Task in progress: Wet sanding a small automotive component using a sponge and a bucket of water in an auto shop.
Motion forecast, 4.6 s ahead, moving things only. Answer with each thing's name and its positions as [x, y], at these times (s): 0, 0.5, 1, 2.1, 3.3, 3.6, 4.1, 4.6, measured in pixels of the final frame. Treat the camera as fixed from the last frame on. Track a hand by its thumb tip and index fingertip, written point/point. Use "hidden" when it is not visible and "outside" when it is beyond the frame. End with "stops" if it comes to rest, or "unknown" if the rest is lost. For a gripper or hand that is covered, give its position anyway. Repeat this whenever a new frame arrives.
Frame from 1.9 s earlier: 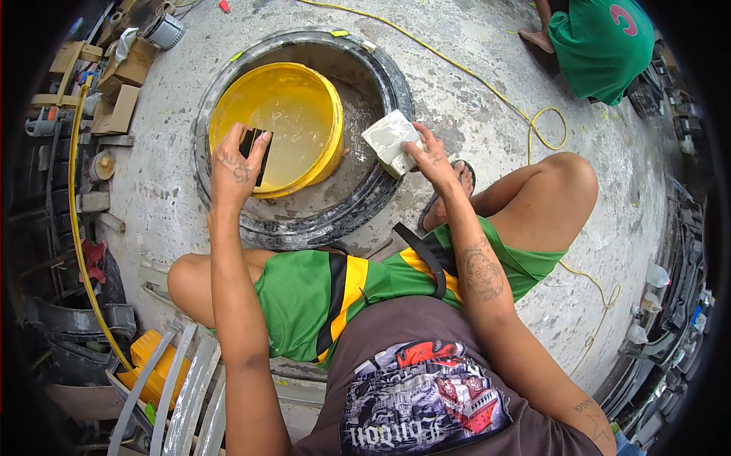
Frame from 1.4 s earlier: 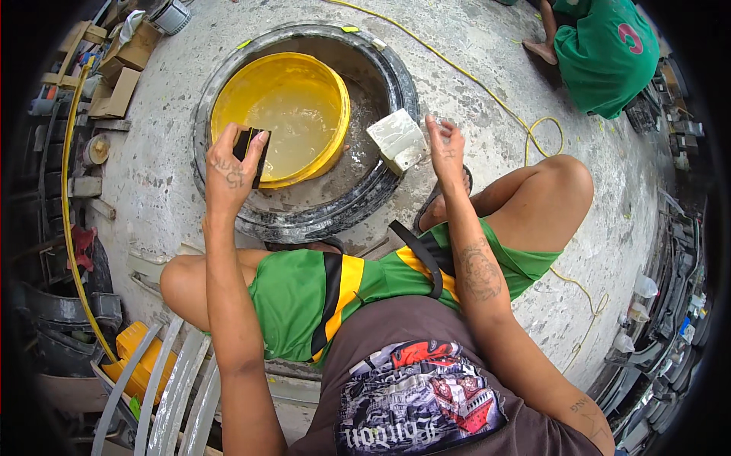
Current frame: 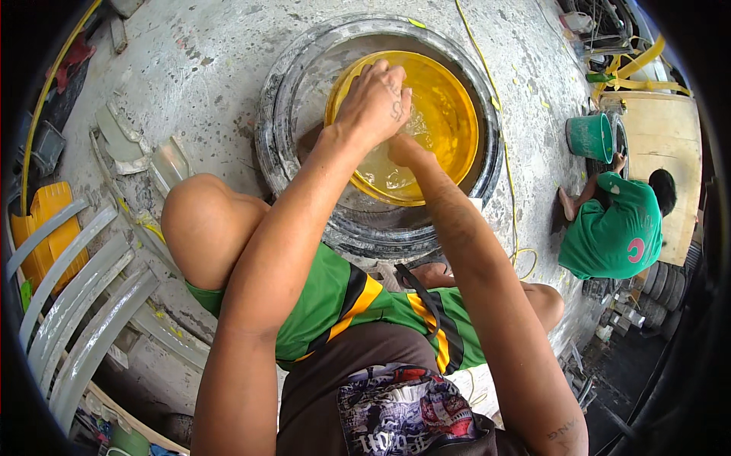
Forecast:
small grey-white automotive part: [475, 205] [475, 205] [475, 205] [475, 205] [431, 206] [429, 227] [440, 234] [437, 239]
black sandpaper sheet: hidden [460, 162] [456, 158] [446, 177] [453, 187] [450, 190] [441, 212] [420, 234]
left hand: [396, 94]/[386, 81] [446, 144]/[434, 130] [473, 177]/[455, 137] [459, 176]/[453, 154] [471, 191]/[460, 189] [468, 195]/[457, 189] [456, 217]/[447, 209] [431, 239]/[424, 231]
right hand: [381, 138]/[374, 127] [480, 176]/[475, 155] [493, 173]/[460, 157] [453, 188]/[452, 180] [435, 211]/[449, 192] [441, 223]/[455, 208] [457, 236]/[457, 228] [474, 242]/[449, 226]

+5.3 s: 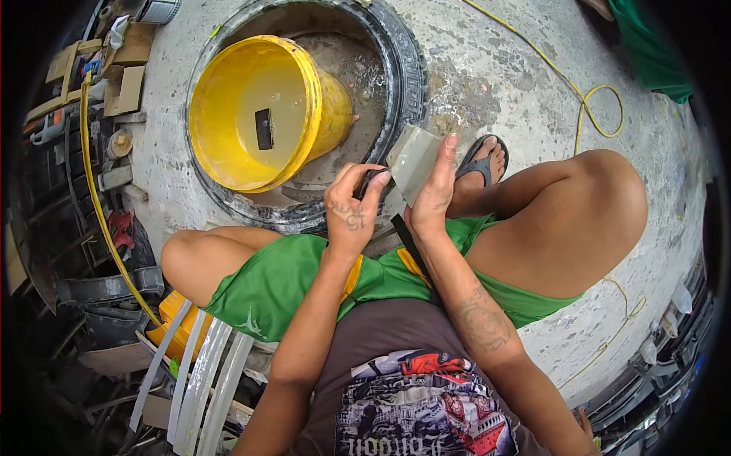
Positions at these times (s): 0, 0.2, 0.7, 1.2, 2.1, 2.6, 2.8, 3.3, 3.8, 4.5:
small grey-white automotive part: [413, 162] [411, 162] [407, 162] [411, 156] [410, 160] [415, 163] [421, 164] [429, 162] [421, 165] [422, 161]
black sandpaper sheet: [371, 181] [380, 180] [383, 184] [387, 170] [362, 155] [391, 159] [402, 144] [416, 129] [401, 151] [405, 141]
left hand: [387, 176]/[379, 170] [397, 171]/[389, 165] [390, 173]/[389, 167] [390, 171]/[390, 164] [386, 144]/[378, 134] [401, 152]/[403, 144] [402, 149]/[405, 139] [410, 142]/[411, 132] [398, 152]/[402, 142] [400, 155]/[402, 143]
right hand: [458, 142]/[413, 147] [456, 141]/[413, 146] [443, 139]/[410, 151] [446, 139]/[414, 143] [446, 138]/[415, 137] [447, 143]/[417, 143] [445, 149]/[417, 147] [441, 151]/[414, 150] [443, 146]/[414, 144] [445, 141]/[416, 144]

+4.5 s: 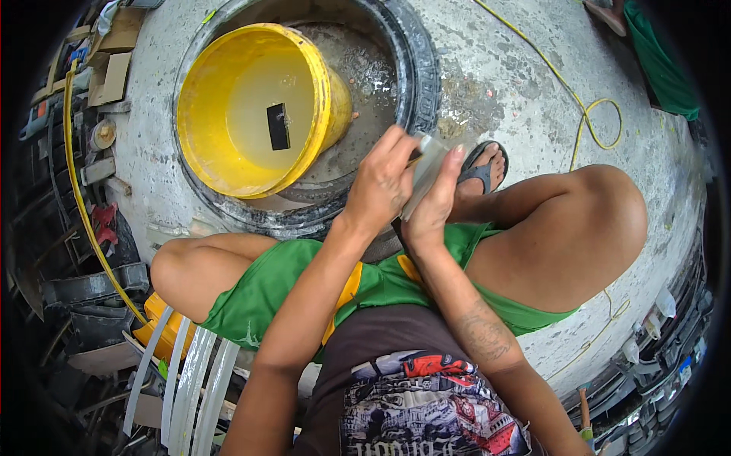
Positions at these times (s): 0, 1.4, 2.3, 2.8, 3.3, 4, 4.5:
black sandpaper sheet: [415, 153] hidden [425, 135] [407, 161] [369, 108] [261, 119] [419, 131]
left hand: [408, 167]/[412, 156] [420, 145]/[421, 138] [414, 146]/[416, 139] [407, 160]/[410, 153] [374, 98]/[369, 93] [282, 116]/[272, 107] [411, 142]/[411, 136]
right hand: [456, 156]/[423, 154] [459, 154]/[424, 143] [456, 152]/[421, 150] [458, 152]/[422, 151] [459, 153]/[424, 144] [470, 154]/[434, 145] [456, 152]/[421, 146]

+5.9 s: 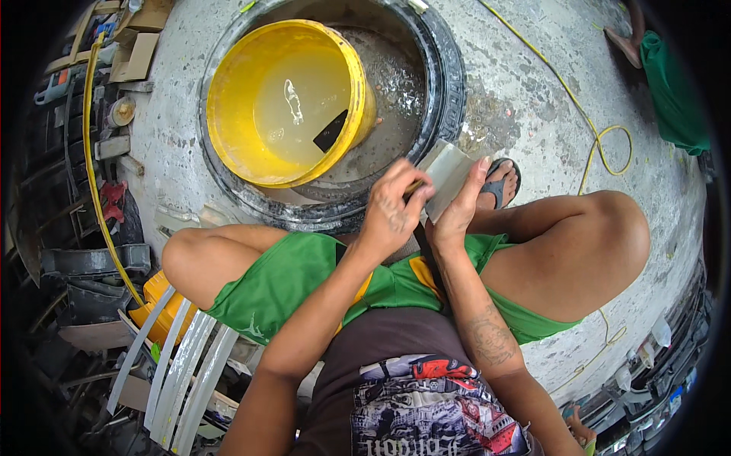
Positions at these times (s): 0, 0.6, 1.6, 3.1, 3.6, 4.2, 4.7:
small grey-white automotive part: [444, 177] [452, 181] [307, 82] [311, 102] outside [565, 226] [521, 220]
black sandpaper sheet: [412, 190] hidden [137, 160] [136, 166] [151, 140] [168, 129] [225, 159]
left hand: [434, 181]/[432, 176] [449, 158]/[444, 151] [138, 150]/[135, 149] [137, 155]/[134, 152] [153, 126]/[153, 122] [172, 112]/[168, 111] [236, 142]/[228, 137]
right hand: [489, 164]/[454, 154] [481, 160]/[450, 148] [296, 70]/[315, 63] [365, 134]/[344, 110] outside [571, 239]/[573, 237] [540, 213]/[551, 213]

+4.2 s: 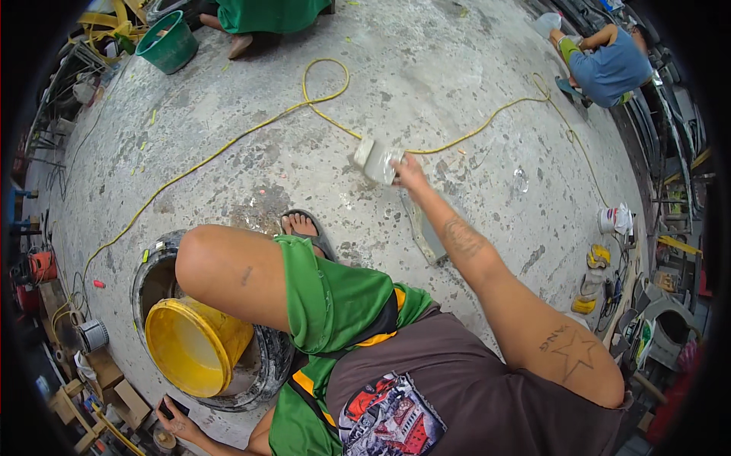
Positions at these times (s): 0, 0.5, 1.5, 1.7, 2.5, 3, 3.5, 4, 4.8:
small grey-white automotive part: [378, 161] [375, 199] hidden hidden hidden hidden hidden hidden hidden
black sandpaper sheet: [172, 407] [195, 393] [254, 367] [261, 366] [262, 319] [247, 301] [242, 270] [164, 267] [167, 248]
small grey-white automotive part: hidden hidden hidden hidden hidden outside outside outside [375, 423]
left hand: [164, 398]/[164, 400] [189, 382]/[188, 383] [235, 376]/[242, 365] [241, 375]/[249, 364] [234, 391]/[218, 396] outside outside outside [377, 407]/[380, 406]
right hand: [388, 159]/[394, 152] [372, 178]/[379, 165] [262, 363]/[251, 351] [261, 358]/[262, 353] [244, 310]/[247, 308] [231, 299]/[234, 287] [225, 268]/[228, 257] [146, 272]/[144, 267] [167, 231]/[149, 240]

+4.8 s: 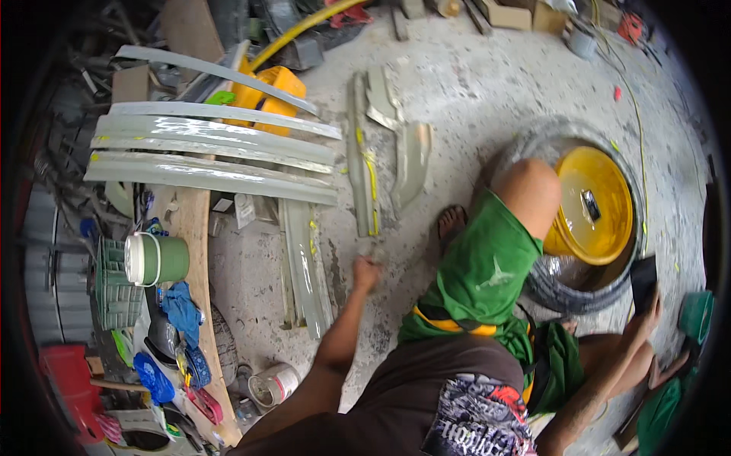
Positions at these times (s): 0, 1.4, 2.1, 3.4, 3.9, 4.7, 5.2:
black sandpaper sheet: [644, 283] hidden [673, 286] [657, 291] [651, 254] [631, 229] [657, 250]
black rectangular sanding sponge: [591, 205] [591, 205] [591, 205] [591, 205] [612, 198] [634, 211] [621, 194]
small grey-white automotive part: [369, 250] [401, 270] [571, 224] [599, 305] stops
left hand: [382, 264]/[379, 266] [320, 124]/[320, 115] [566, 209]/[576, 189] [598, 199]/[602, 192] [622, 204]/[614, 193] [645, 205]/[642, 199] [629, 181]/[631, 192]

